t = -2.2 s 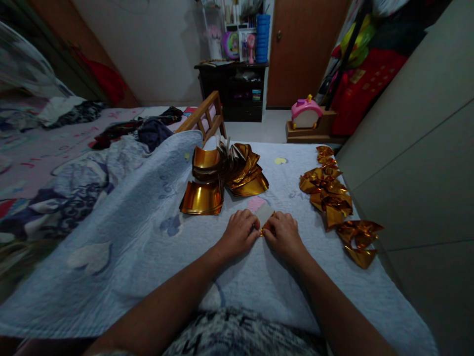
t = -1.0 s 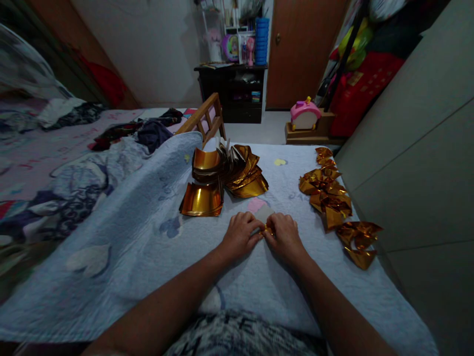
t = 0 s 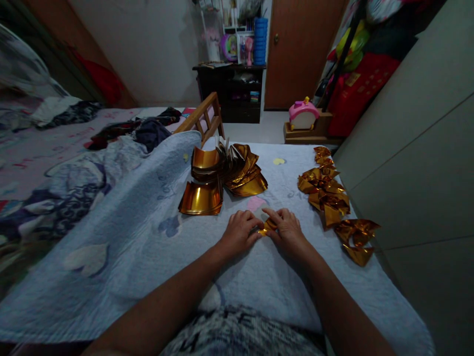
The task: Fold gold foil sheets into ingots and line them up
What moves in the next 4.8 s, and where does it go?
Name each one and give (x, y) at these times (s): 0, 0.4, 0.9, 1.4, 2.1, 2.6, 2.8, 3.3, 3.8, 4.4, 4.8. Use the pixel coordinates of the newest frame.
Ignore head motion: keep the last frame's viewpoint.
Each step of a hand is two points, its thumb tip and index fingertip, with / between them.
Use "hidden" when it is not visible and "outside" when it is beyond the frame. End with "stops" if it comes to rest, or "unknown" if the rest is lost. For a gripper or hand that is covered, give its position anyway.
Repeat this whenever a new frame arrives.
gold foil sheet with white backing: (264, 222) (265, 221) (266, 221) (266, 222) (264, 219) (263, 220) (262, 226) (255, 217) (258, 223) (261, 222) (261, 219)
left hand: (263, 235)/(264, 229) (262, 235)/(264, 230) (262, 233)/(265, 231) (261, 233)/(264, 230) (262, 234)/(263, 228) (262, 228)/(264, 216) (262, 224)/(262, 224) (252, 210)/(250, 210) (251, 211)/(249, 209) (253, 220)/(258, 221) (253, 221)/(260, 219)
right hand: (268, 230)/(262, 211) (272, 228)/(270, 207) (274, 218)/(275, 216) (273, 217)/(273, 214) (271, 219)/(267, 211) (266, 224)/(262, 224) (264, 222)/(264, 216) (267, 221)/(262, 216) (265, 223)/(263, 224) (268, 220)/(271, 220) (272, 218)/(268, 215)

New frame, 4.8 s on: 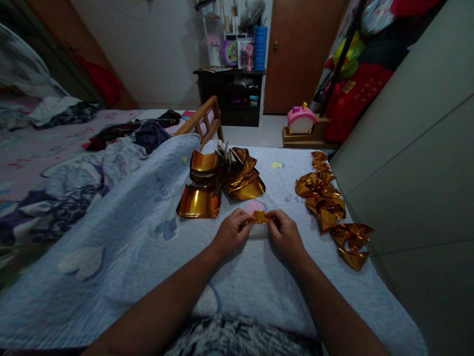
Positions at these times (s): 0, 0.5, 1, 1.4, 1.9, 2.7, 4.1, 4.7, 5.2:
right hand: (270, 221)/(265, 218) (270, 222)/(263, 221) (266, 225)/(260, 222) (257, 237)/(254, 216) (262, 235)/(255, 230) (257, 231)/(255, 233) (261, 228)/(260, 230) stops

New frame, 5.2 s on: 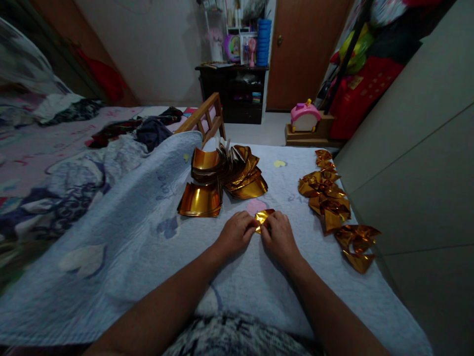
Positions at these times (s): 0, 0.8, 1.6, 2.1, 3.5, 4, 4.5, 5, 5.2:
left hand: (255, 228)/(258, 229) (255, 228)/(258, 228) (256, 228)/(258, 228) (255, 228)/(258, 228) (253, 228)/(258, 227) (259, 231)/(259, 228) (258, 227)/(259, 218) (262, 229)/(260, 211) (260, 224)/(257, 209)
right hand: (265, 225)/(263, 229) (264, 226)/(263, 228) (264, 225)/(263, 225) (262, 226)/(262, 224) (273, 228)/(274, 221) (276, 218)/(273, 217) (275, 217)/(270, 217) (263, 225)/(268, 208) (262, 226)/(269, 206)

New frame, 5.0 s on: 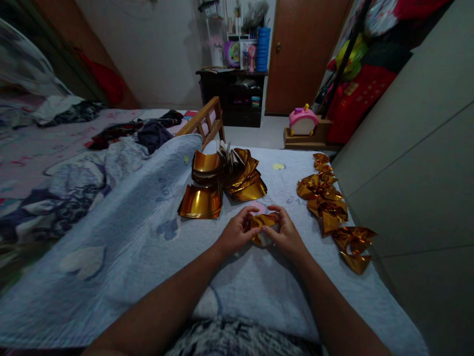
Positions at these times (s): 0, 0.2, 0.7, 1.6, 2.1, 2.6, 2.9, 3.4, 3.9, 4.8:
left hand: (261, 231)/(260, 213) (260, 226)/(256, 211) (257, 223)/(253, 214) (251, 221)/(259, 220) (260, 235)/(262, 216) (259, 237)/(254, 207) (260, 235)/(260, 218) (260, 236)/(264, 222) stops
right hand: (262, 227)/(267, 210) (262, 227)/(268, 208) (257, 232)/(262, 212) (264, 233)/(264, 212) (263, 228)/(269, 210) (266, 228)/(266, 209) (266, 227)/(265, 208) (269, 222)/(271, 207) (270, 219)/(266, 219) (267, 219)/(262, 223)

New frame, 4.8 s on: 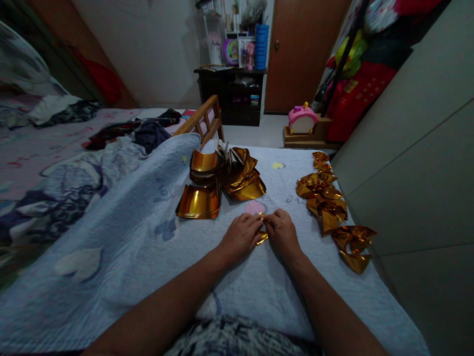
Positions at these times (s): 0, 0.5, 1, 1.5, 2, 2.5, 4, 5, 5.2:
right hand: (266, 219)/(261, 222) (268, 220)/(262, 223) (266, 221)/(260, 222) (269, 222)/(261, 219) (270, 222)/(263, 217) (272, 224)/(264, 218) (269, 224)/(260, 218) (273, 231)/(267, 229) (274, 230)/(271, 232)

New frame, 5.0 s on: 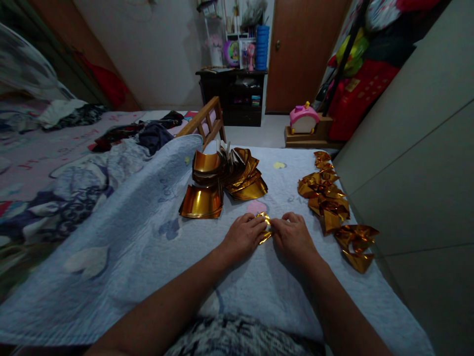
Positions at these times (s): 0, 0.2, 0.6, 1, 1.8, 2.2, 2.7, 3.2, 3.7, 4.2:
left hand: (266, 236)/(269, 225) (266, 236)/(270, 225) (264, 236)/(269, 224) (265, 236)/(270, 225) (259, 230)/(258, 231) (262, 236)/(259, 229) (259, 230)/(257, 232) (256, 229)/(256, 231) (254, 228)/(254, 228) (253, 226)/(252, 227)
right hand: (276, 230)/(270, 228) (276, 229)/(273, 232) (274, 221)/(272, 222) (271, 220)/(271, 222) (277, 225)/(268, 222) (272, 224)/(265, 222) (273, 226)/(266, 223) (268, 227)/(262, 229) stops

